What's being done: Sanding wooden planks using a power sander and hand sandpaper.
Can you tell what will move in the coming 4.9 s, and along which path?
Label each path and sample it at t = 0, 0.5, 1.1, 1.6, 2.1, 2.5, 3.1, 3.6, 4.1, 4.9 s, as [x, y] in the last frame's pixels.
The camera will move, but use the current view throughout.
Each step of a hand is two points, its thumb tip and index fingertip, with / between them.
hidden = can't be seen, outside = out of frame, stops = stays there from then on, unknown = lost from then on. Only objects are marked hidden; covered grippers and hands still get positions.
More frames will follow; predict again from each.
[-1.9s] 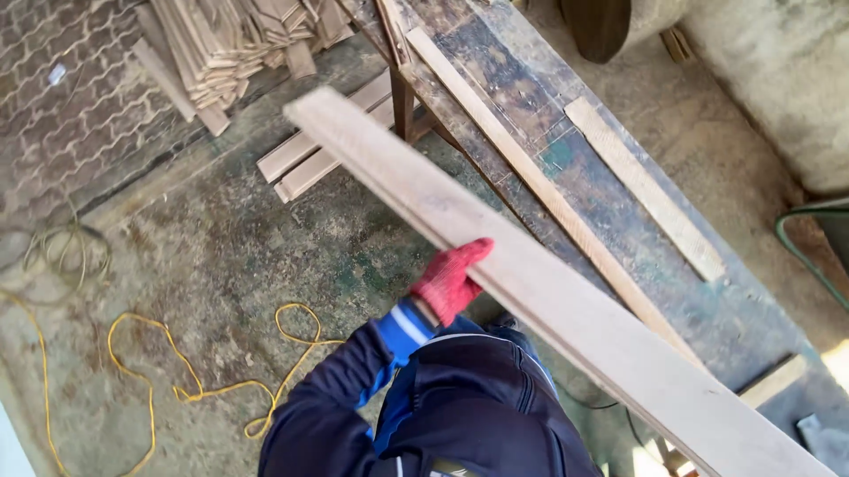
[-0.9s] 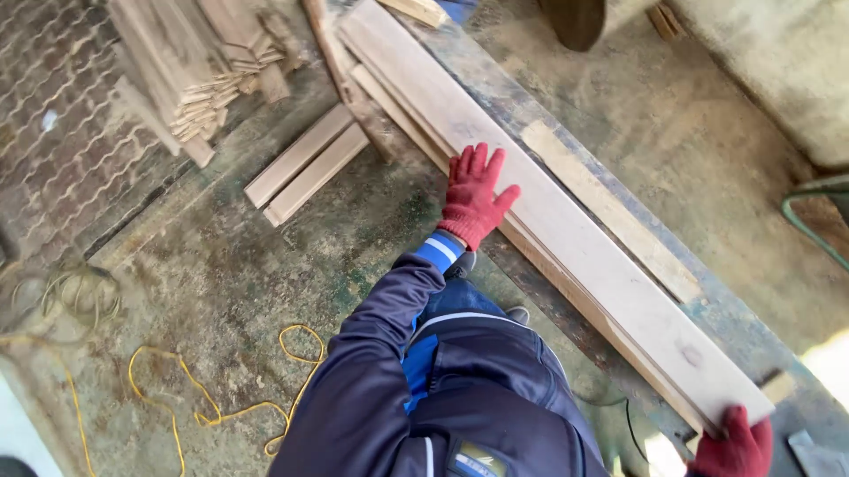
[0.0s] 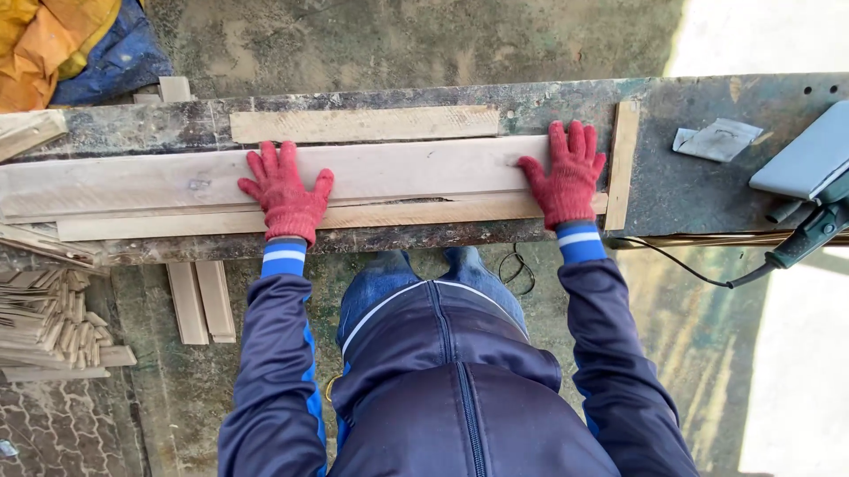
long pale wooden plank: [299, 179] [307, 186] [319, 163] outside stops
green power sander: [816, 179] [816, 179] [836, 155] [770, 161] [617, 175] [109, 290] outside outside outside outside
left hand: [328, 172]/[288, 142] [332, 177]/[290, 152] [437, 176]/[403, 143] [463, 175]/[443, 153] [514, 209]/[513, 178] [252, 235]/[320, 194] [100, 159]/[172, 132] [58, 156]/[150, 137] [54, 163]/[116, 145] [138, 174]/[184, 148]
right hand: [520, 157]/[554, 121] [534, 147]/[555, 117] [804, 209]/[817, 233] unknown

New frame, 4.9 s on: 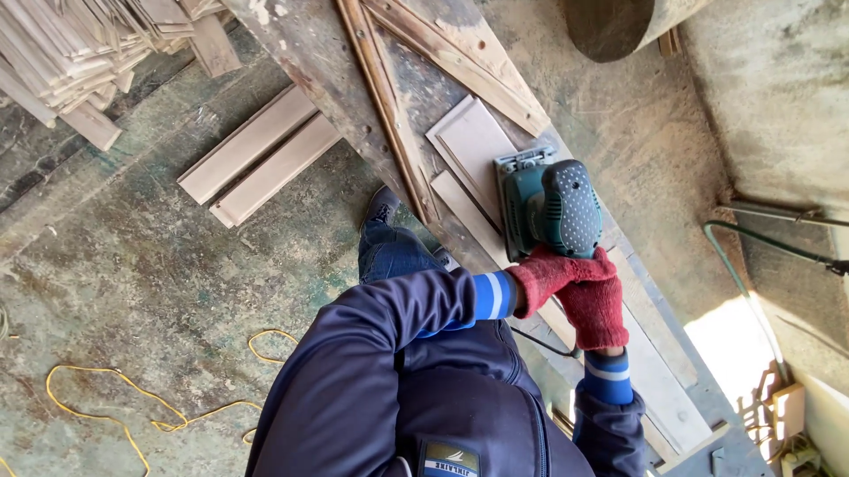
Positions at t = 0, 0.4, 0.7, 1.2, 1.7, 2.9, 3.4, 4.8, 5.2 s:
green power sander: [553, 205] [605, 277] [603, 271] [532, 175] [491, 143] [487, 127] [533, 189] [483, 158] [464, 178]
left hand: [607, 266]/[598, 254] [645, 349]/[629, 322] [635, 339]/[616, 311] [583, 235]/[564, 215] [548, 203]/[541, 191] [565, 176]/[535, 158] [592, 245]/[574, 227] [560, 211]/[533, 196] [518, 239]/[507, 223]
right hand: [544, 261]/[576, 253] [590, 327]/[619, 323] [581, 318]/[613, 312] [524, 236]/[555, 231] [496, 204]/[525, 192] [505, 188]/[527, 180] [536, 248]/[558, 240] [507, 211]/[517, 211] [493, 249]/[508, 233]

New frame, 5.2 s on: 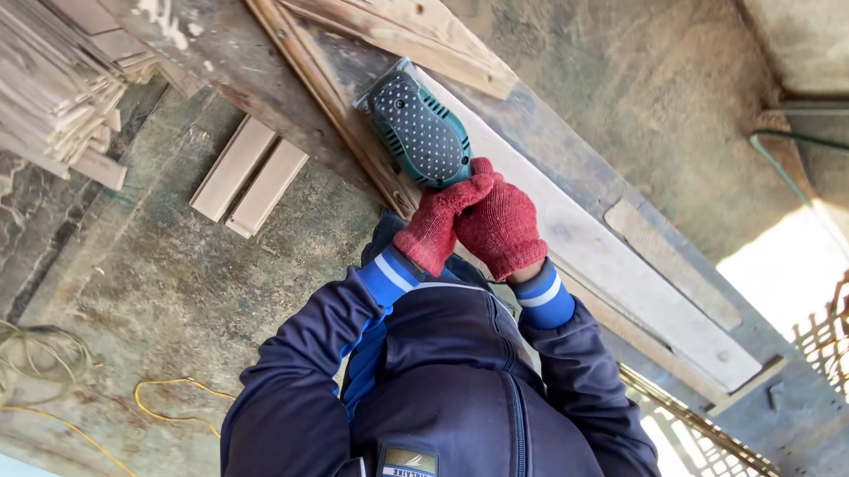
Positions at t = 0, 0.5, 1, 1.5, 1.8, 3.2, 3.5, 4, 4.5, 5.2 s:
green power sander: [418, 130] [574, 201] [678, 316] [629, 240] [524, 151] [694, 274] [667, 233] [535, 133] [547, 151] [701, 256]
left hand: [494, 179]/[483, 163] [636, 267]/[607, 257] [701, 383]/[684, 364] [676, 300]/[646, 294] [553, 215]/[544, 204] [791, 331]/[712, 303] [773, 281]/[696, 256] [635, 149]/[597, 133] [644, 168]/[607, 162] [720, 261]/[759, 275]
right hand: [470, 198]/[484, 175] [577, 268]/[595, 256] [641, 344]/[658, 344] [603, 293]/[624, 292] [552, 228]/[576, 227] [693, 325]/[716, 317] [683, 287]/[705, 274] [582, 168]/[595, 154] [595, 188]/[606, 170] [729, 312]/[752, 299]

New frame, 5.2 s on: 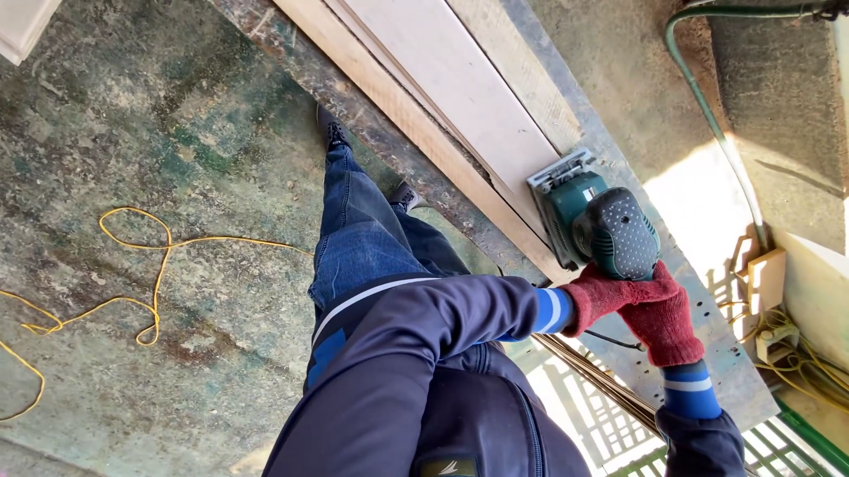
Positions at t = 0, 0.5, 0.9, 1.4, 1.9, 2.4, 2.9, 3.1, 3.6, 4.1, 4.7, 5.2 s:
green power sander: [597, 223] [494, 120] [568, 242] [613, 270] [529, 123] outside [485, 124] [544, 207] [552, 263] [500, 258] [574, 325] [536, 205]
left hand: [613, 227]/[645, 250] [559, 174]/[568, 157] [617, 276]/[636, 289] [668, 328]/[644, 310] [592, 159]/[589, 159] outside/[447, 7] [529, 162]/[545, 156] [584, 241]/[603, 241] [614, 329]/[583, 302] [588, 337]/[533, 297] [609, 383]/[593, 364] [606, 257]/[581, 239]
right hand: [609, 284]/[633, 274] [537, 203]/[561, 167] [597, 311]/[622, 285] [626, 337]/[649, 309] [559, 195]/[582, 179] [411, 81]/[446, 20] [523, 193]/[539, 173] [569, 271]/[586, 261] [567, 323]/[584, 319] [520, 324]/[537, 313] [565, 381]/[585, 374] [553, 272]/[579, 255]

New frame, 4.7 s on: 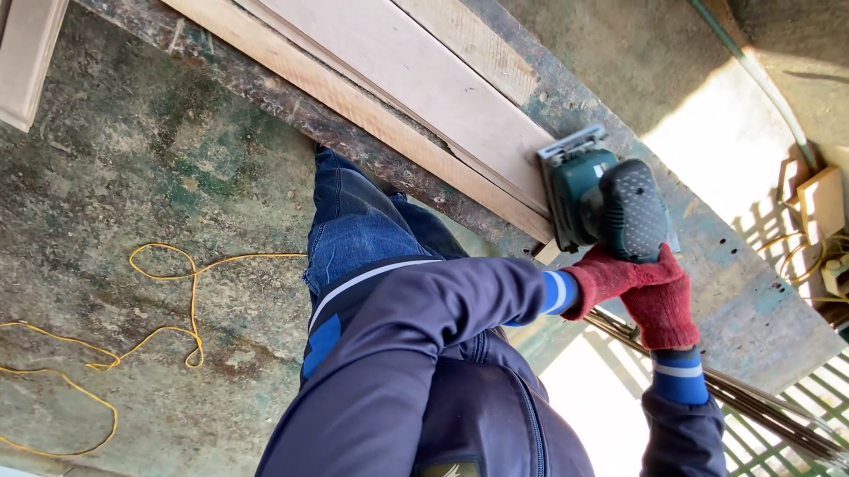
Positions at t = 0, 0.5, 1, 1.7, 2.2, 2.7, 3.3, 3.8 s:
green power sander: [610, 201] [512, 65] outside outside outside outside outside [409, 130]
left hand: [665, 242]/[648, 241] [587, 59]/[573, 83] outside outside outside outside outside [478, 175]/[468, 161]
right hand: [618, 266]/[641, 254] [556, 136]/[581, 107] [397, 19]/outside outside outside outside outside [445, 198]/[468, 174]

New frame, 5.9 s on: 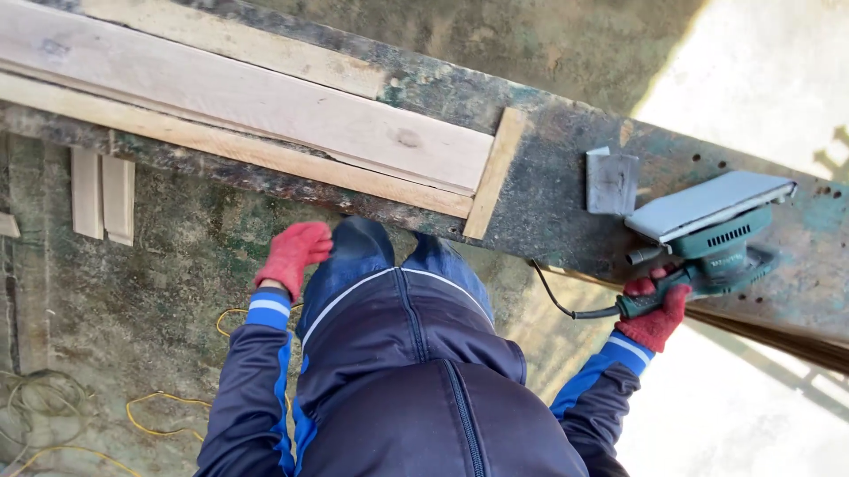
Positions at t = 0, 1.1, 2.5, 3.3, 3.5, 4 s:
long pale wooden plank: [186, 86] [186, 86] [155, 119] outside outside outside
folded grey sandpaper: [612, 182] [367, 57] outside outside outside outside
left hand: [318, 230]/[318, 227] [200, 223]/[181, 193] outside outside outside outside
right hand: [686, 282]/[670, 268] [348, 65]/[351, 57] outside outside outside outside

